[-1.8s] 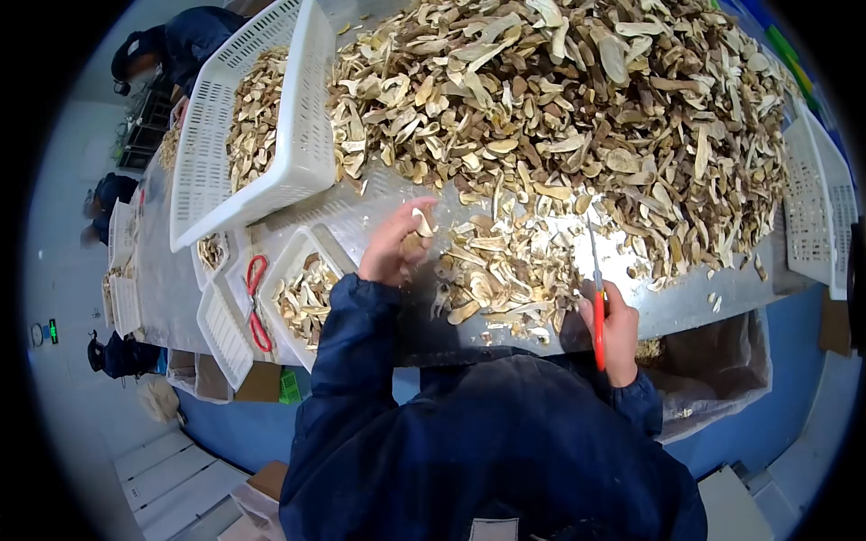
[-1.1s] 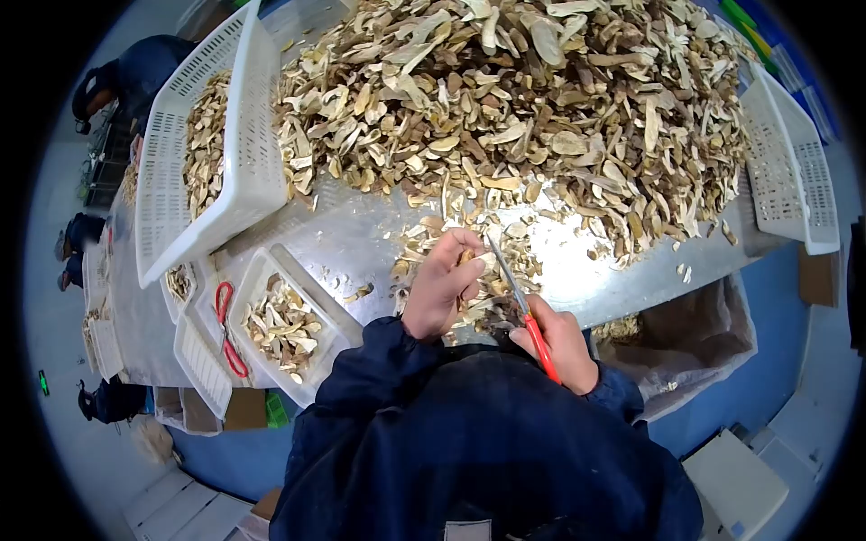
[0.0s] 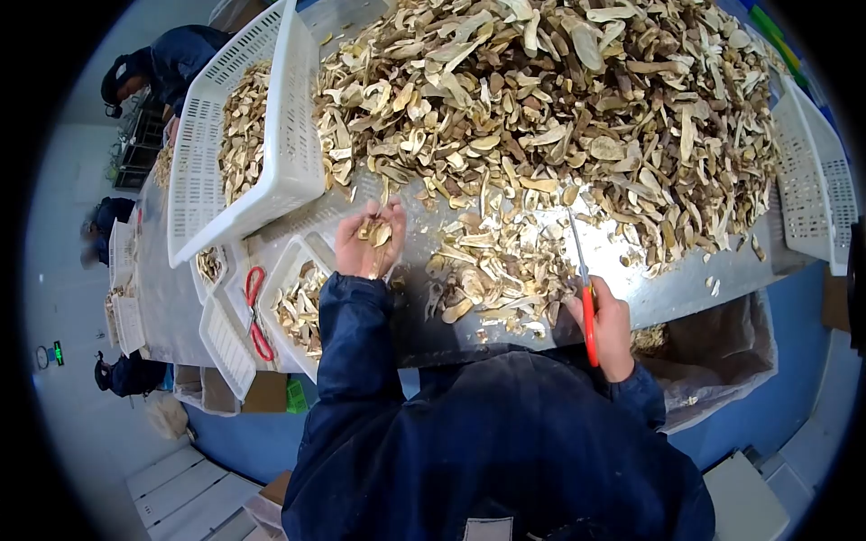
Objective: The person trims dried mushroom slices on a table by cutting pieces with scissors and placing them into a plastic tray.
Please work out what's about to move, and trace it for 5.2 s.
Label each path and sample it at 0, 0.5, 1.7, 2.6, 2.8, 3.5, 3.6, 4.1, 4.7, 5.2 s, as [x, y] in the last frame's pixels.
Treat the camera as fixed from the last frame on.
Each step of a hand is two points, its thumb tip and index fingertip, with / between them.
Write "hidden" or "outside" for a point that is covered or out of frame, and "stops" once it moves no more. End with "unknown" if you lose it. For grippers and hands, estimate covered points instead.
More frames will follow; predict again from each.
handful of dried mushroom slices: [375, 231] [406, 198] [411, 198] [451, 191] [456, 194] [434, 235] [428, 238] [350, 228] [303, 282] [317, 298]
left hand: [367, 205]/[380, 198] [421, 197]/[416, 194] [416, 197]/[418, 189] [455, 197]/[450, 184] [463, 199]/[461, 183] [421, 215]/[431, 213] [416, 212]/[423, 208] [351, 208]/[353, 206] [299, 270]/[291, 262] [452, 229]/[448, 217]

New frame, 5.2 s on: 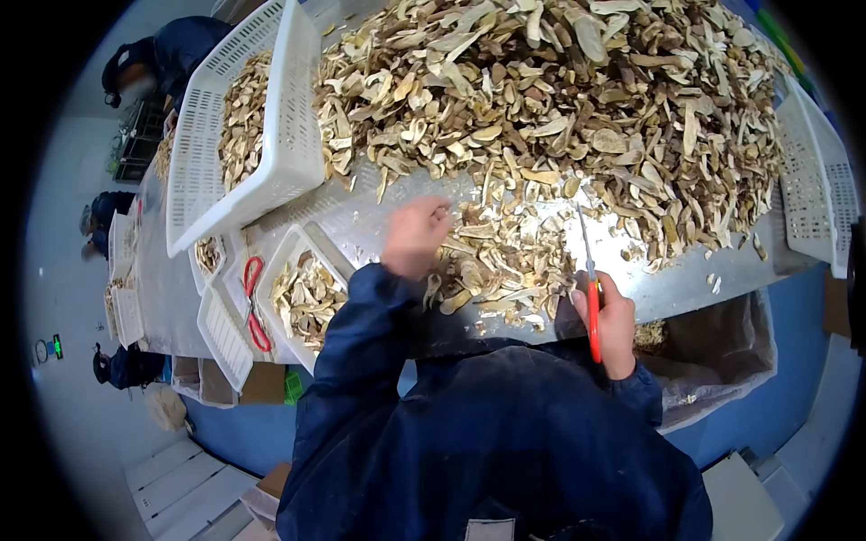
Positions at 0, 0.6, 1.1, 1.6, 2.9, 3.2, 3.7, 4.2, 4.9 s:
narrow white mushroom slice: hidden hidden [462, 223] [483, 228] [485, 205] hidden hidden hidden hidden
tan oblong mushroom slice: [540, 176] [540, 176] [540, 176] [540, 176] [540, 176] [546, 176] [530, 210] [529, 273] hidden
left hand: [452, 218]/[448, 207] [470, 214]/[474, 205] [461, 230]/[461, 218] [470, 228]/[485, 217] [484, 180]/[503, 173] [544, 184]/[545, 172] [528, 201]/[537, 201] [526, 263]/[531, 253] [519, 209]/[516, 215]

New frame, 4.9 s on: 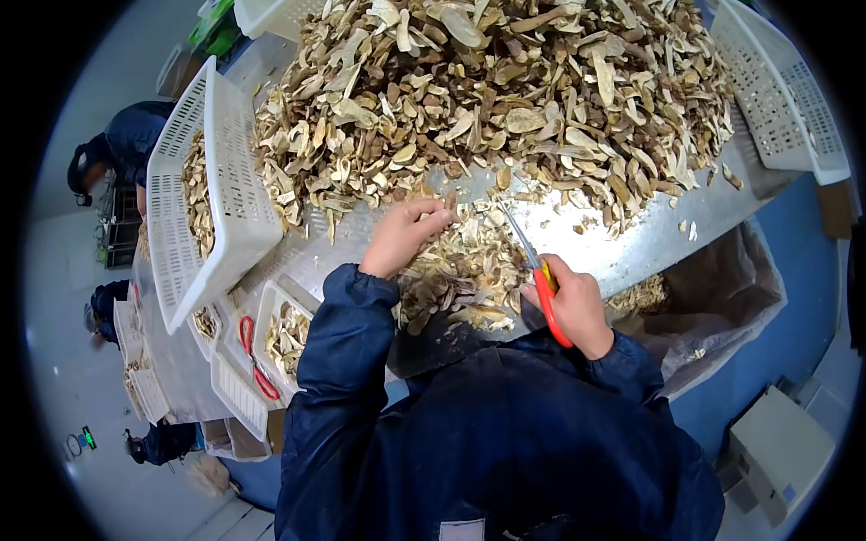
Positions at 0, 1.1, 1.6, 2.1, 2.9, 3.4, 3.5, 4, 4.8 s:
red and yellow handled scissors: [537, 268] [538, 269] [537, 269] [534, 268] [539, 259] [546, 244] [549, 240] [575, 263] [577, 271]
small bunch of dried mushroom pieces: [445, 210] [449, 175] [410, 192] [403, 213] [388, 256] [273, 365] [277, 365] hidden hidden
left hand: [447, 217]/[450, 223] [454, 178]/[449, 166] [425, 191]/[420, 192] [437, 173]/[440, 159] [381, 245]/[396, 258] [268, 363]/[268, 353] [264, 376]/[261, 367] [445, 246]/[459, 227] [507, 185]/[500, 174]
right hand: [521, 289]/[543, 264] [523, 290]/[544, 265] [520, 289]/[543, 266] [520, 289]/[541, 266] [525, 285]/[536, 251] [533, 268]/[543, 239] [538, 264]/[547, 238] [558, 283]/[576, 262] [558, 289]/[583, 263]

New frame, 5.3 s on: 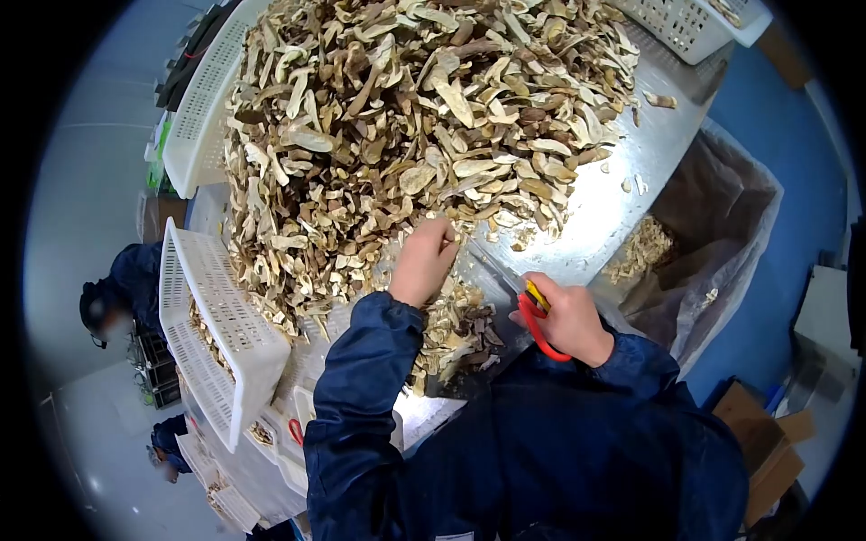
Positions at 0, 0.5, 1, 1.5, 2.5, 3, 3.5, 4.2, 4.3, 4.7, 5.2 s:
slender beige mushroom slices: hidden [452, 220] [425, 269] [426, 278] [366, 281] [354, 308] [359, 300] hidden hidden hidden hidden
left hand: [451, 244]/[448, 235] [456, 224]/[452, 214] [415, 259]/[431, 256] [400, 264]/[420, 242] [385, 283]/[373, 278] [342, 295]/[344, 290] [349, 296]/[348, 281] [344, 341]/[342, 327] [368, 312]/[365, 306] [345, 296]/[350, 292] [370, 282]/[369, 283]

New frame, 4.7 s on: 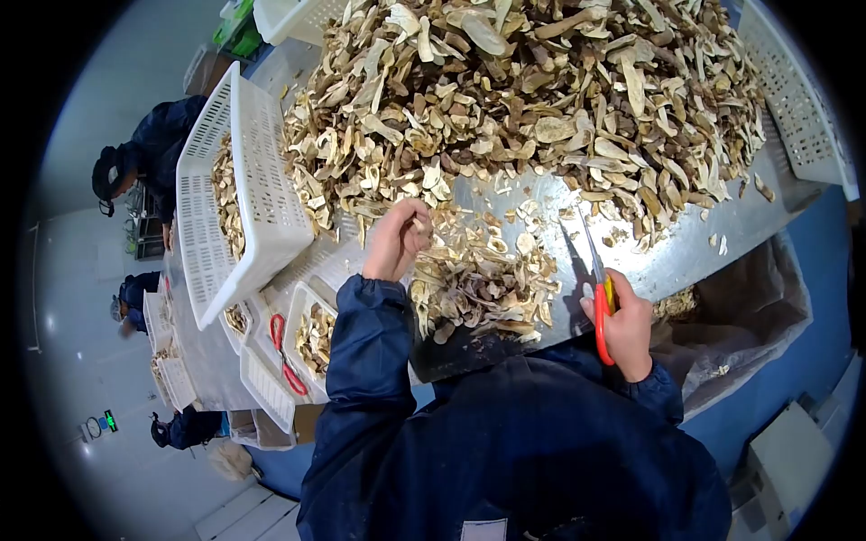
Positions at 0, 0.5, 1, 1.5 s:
red and yellow handled scissors: [599, 280] [600, 281] [599, 283] [572, 304]
long cream mushroom slice: hidden [456, 200] [455, 203] [479, 231]
left hand: [420, 209]/[427, 206] [452, 206]/[448, 206] [454, 210]/[447, 196] [482, 229]/[478, 219]
right hand: [584, 300]/[605, 274] [583, 301]/[605, 273] [582, 302]/[605, 273] [552, 336]/[576, 278]

